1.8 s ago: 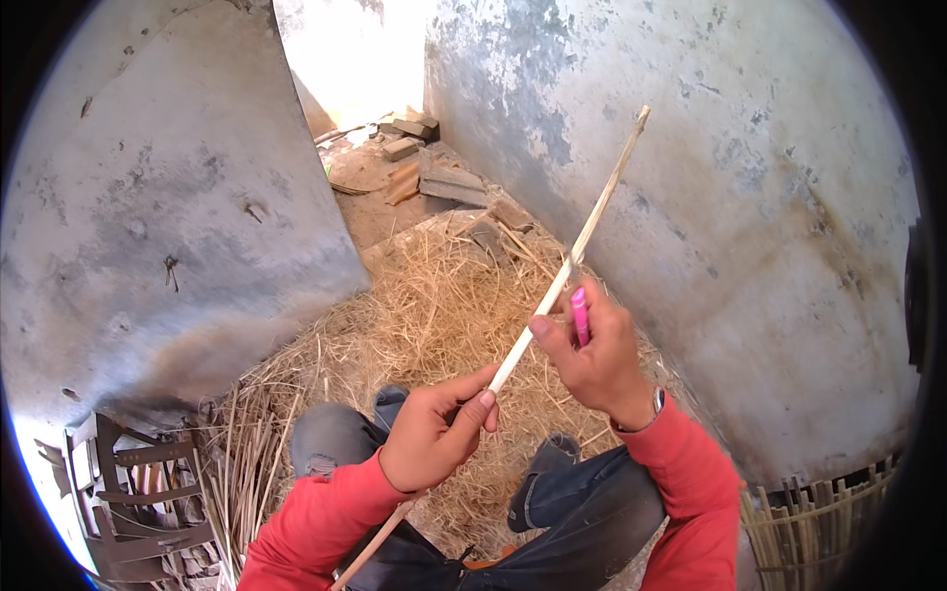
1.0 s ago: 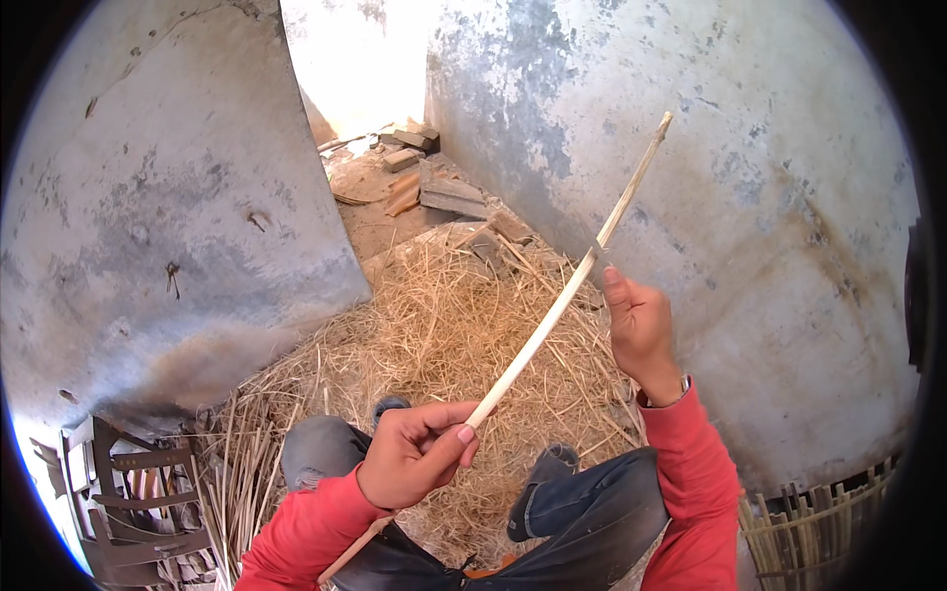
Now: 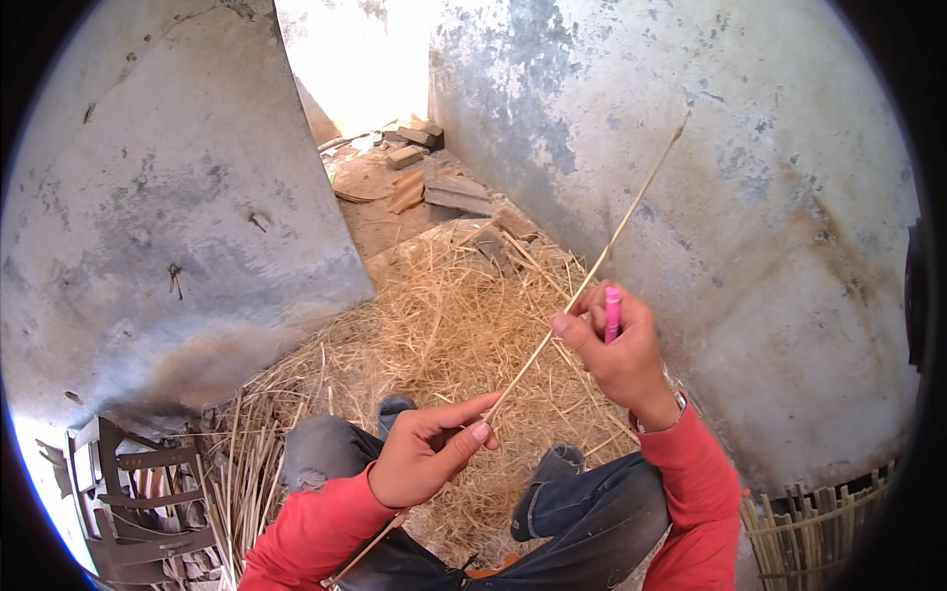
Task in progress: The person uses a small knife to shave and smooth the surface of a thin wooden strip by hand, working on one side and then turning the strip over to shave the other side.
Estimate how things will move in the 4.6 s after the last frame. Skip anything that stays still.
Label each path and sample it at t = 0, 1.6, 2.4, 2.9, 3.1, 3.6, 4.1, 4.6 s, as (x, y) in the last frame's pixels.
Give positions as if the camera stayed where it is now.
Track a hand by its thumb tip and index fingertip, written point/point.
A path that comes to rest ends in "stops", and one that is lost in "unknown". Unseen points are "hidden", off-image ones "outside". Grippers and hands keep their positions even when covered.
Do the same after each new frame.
thin wooden strip: (531, 359) (554, 359) (503, 351) (503, 353) (510, 373) (517, 357) (520, 373) (506, 373)
small knife with pink handle: (613, 291) (624, 297) (523, 358) (507, 393) (625, 273) (588, 309) (596, 308) (630, 268)
left hand: (481, 427)/(498, 399) (493, 439)/(510, 417) (465, 415)/(488, 384) (459, 428)/(481, 391) (454, 445)/(479, 409) (460, 441)/(486, 406) (454, 461)/(483, 429) (447, 456)/(469, 419)
right hand: (560, 314)/(588, 330) (557, 334)/(580, 321) (511, 384)/(529, 383) (494, 402)/(529, 403) (608, 270)/(616, 300) (583, 310)/(598, 342) (589, 306)/(601, 334) (621, 261)/(629, 297)

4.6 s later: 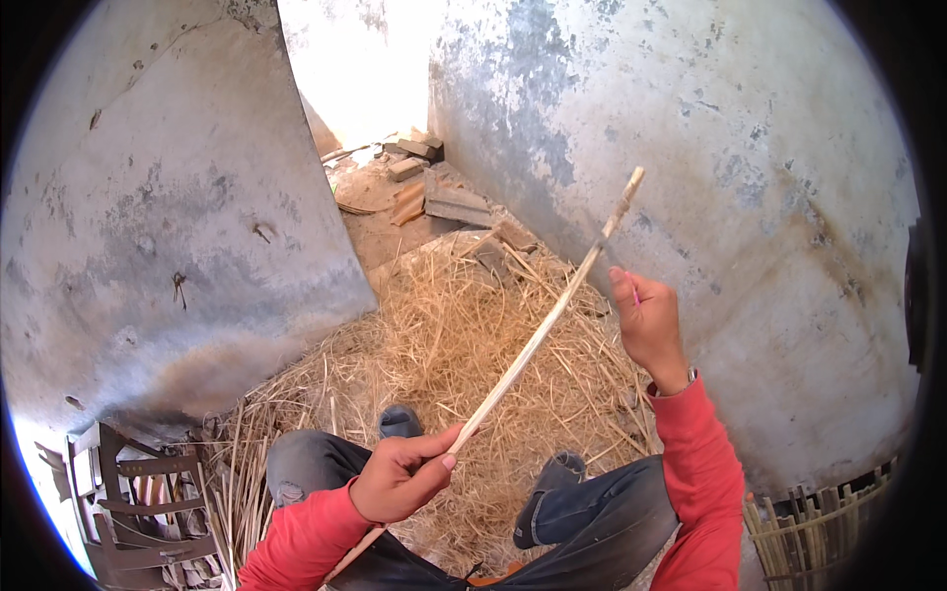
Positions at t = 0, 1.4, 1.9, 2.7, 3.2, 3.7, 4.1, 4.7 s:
thin wooden strip: (506, 381) (496, 377) (472, 368) (496, 385) (507, 386) (515, 387) (470, 382) (517, 418)
small knife with pink handle: (624, 278) (599, 270) (506, 352) (585, 290) (637, 243) (608, 284) (503, 385) (652, 229)
left hand: (450, 462)/(470, 427) (470, 436)/(482, 407) (450, 428)/(460, 409) (454, 448)/(468, 435) (457, 461)/(470, 446) (475, 466)/(488, 439) (460, 434)/(467, 392) (462, 472)/(485, 430)
right hand: (615, 272)/(624, 306) (581, 278)/(604, 303) (481, 385)/(499, 382) (564, 300)/(584, 320) (627, 242)/(637, 278) (546, 321)/(590, 339) (484, 406)/(520, 408) (632, 241)/(639, 280)

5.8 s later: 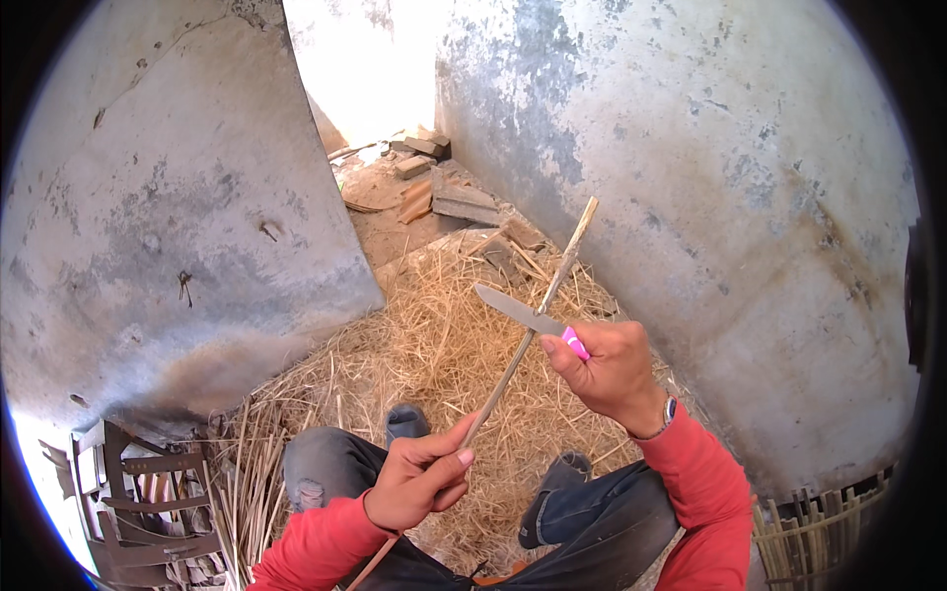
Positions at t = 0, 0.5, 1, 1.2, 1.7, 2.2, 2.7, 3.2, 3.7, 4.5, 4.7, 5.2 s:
thin wooden strip: (491, 399) (495, 389) (500, 384) (489, 396) (494, 391) (500, 396) (496, 406) (497, 402) (491, 410) (478, 413) (478, 411) (486, 413)
small knife with pink handle: (562, 329) (661, 291) (498, 434) (549, 343) (503, 415) (591, 290) (573, 301) (566, 270) (612, 286) (694, 239) (661, 260) (514, 392)
left hand: (467, 455)/(485, 413) (464, 453)/(483, 416) (468, 442)/(490, 413) (466, 448)/(489, 418) (468, 449)/(488, 421) (478, 448)/(499, 414) (474, 455)/(492, 420) (487, 446)/(505, 410) (477, 454)/(486, 412) (464, 449)/(487, 425) (463, 448)/(485, 424) (463, 443)/(492, 430)
right hand: (547, 337)/(568, 349) (657, 283)/(659, 326) (486, 445)/(522, 438) (533, 354)/(559, 368) (489, 434)/(521, 427) (560, 307)/(594, 330) (532, 348)/(567, 351) (569, 276)/(592, 317) (573, 305)/(592, 296) (650, 273)/(675, 281) (630, 281)/(639, 291) (512, 385)/(526, 392)

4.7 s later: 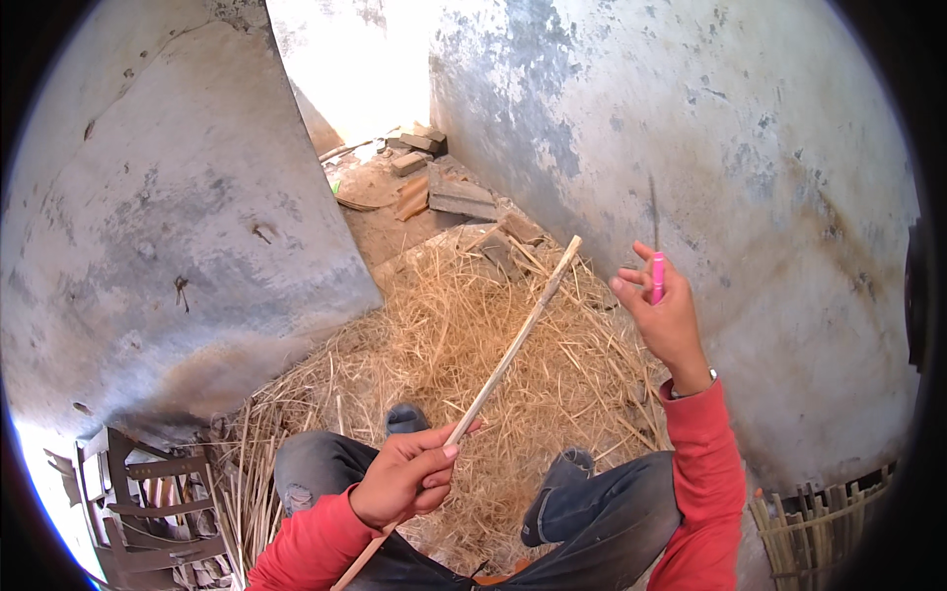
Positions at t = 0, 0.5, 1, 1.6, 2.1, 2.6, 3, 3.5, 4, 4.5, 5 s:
small knife with pink handle: (657, 254) (506, 394) (539, 330) (561, 299) (558, 294) (620, 275) (666, 257) (556, 321) (549, 270) (606, 282) (587, 295)
left hand: (455, 452)/(479, 427) (455, 447)/(485, 433) (436, 451)/(469, 445) (430, 445)/(468, 439) (435, 445)/(475, 439) (460, 451)/(486, 438) (460, 452)/(485, 437) (459, 459)/(485, 440) (445, 438)/(480, 417) (458, 453)/(478, 424) (467, 456)/(483, 424)
right hand: (625, 277)/(635, 287) (503, 388)/(519, 394) (515, 362)/(537, 378) (525, 346)/(551, 361) (548, 303)/(572, 324) (559, 300)/(597, 314) (615, 273)/(637, 292) (533, 347)/(560, 354) (552, 274)/(570, 316) (561, 302)/(577, 316) (560, 304)/(566, 298)

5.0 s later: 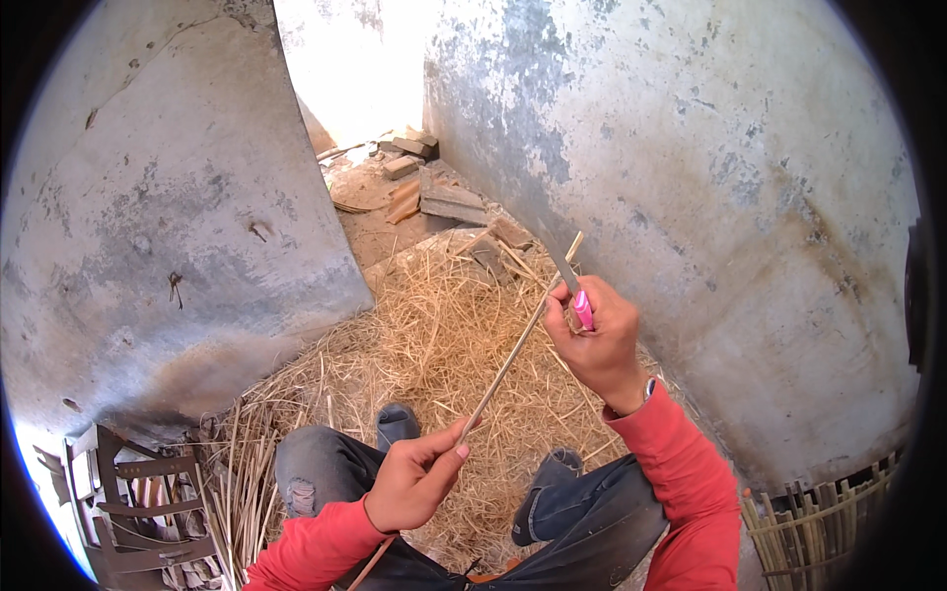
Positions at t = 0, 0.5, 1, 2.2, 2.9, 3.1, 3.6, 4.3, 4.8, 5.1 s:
thin wooden strip: (476, 414) (472, 400) (494, 408) hidden (488, 412) (489, 404) (492, 409) (501, 408) (490, 381) (476, 371)
small knife with pink handle: (579, 293) (642, 257) (597, 281) (594, 297) (563, 313) (603, 285) (615, 276) (625, 266) (572, 311) (483, 413)
right hand: (553, 301)/(559, 295) (604, 265)/(621, 292) (601, 282)/(585, 293) (593, 298)/(604, 331) (563, 314)/(582, 354) (599, 284)/(602, 326) (569, 302)/(596, 310) (577, 289)/(598, 298) (585, 307)/(582, 331) (483, 413)/(504, 417)

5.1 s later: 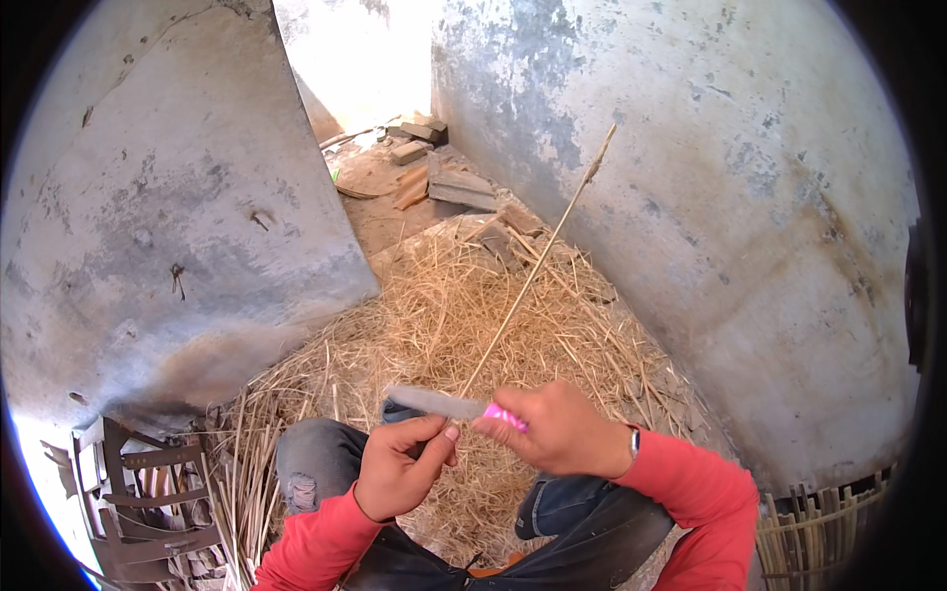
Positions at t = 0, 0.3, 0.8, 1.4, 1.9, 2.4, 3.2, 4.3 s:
thin wooden strip: (479, 366) (475, 371) (475, 377) (496, 390) (499, 390) (507, 383) (511, 390) (526, 372)
small knife with pink handle: (485, 411) (526, 343) (546, 318) (620, 255) (635, 259) (681, 247) (689, 245) (649, 266)
left hand: (453, 437)/(462, 403) (448, 440)/(457, 412) (444, 443)/(454, 412) (455, 457)/(465, 425) (457, 458)/(468, 426) (462, 455)/(475, 427) (462, 457)/(475, 424) (466, 450)/(484, 431)
right hand: (485, 411)/(508, 414) (498, 374)/(521, 385) (530, 332)/(545, 355) (613, 255)/(621, 300) (610, 262)/(616, 289) (654, 251)/(657, 288) (641, 249)/(658, 271) (581, 295)/(629, 312)

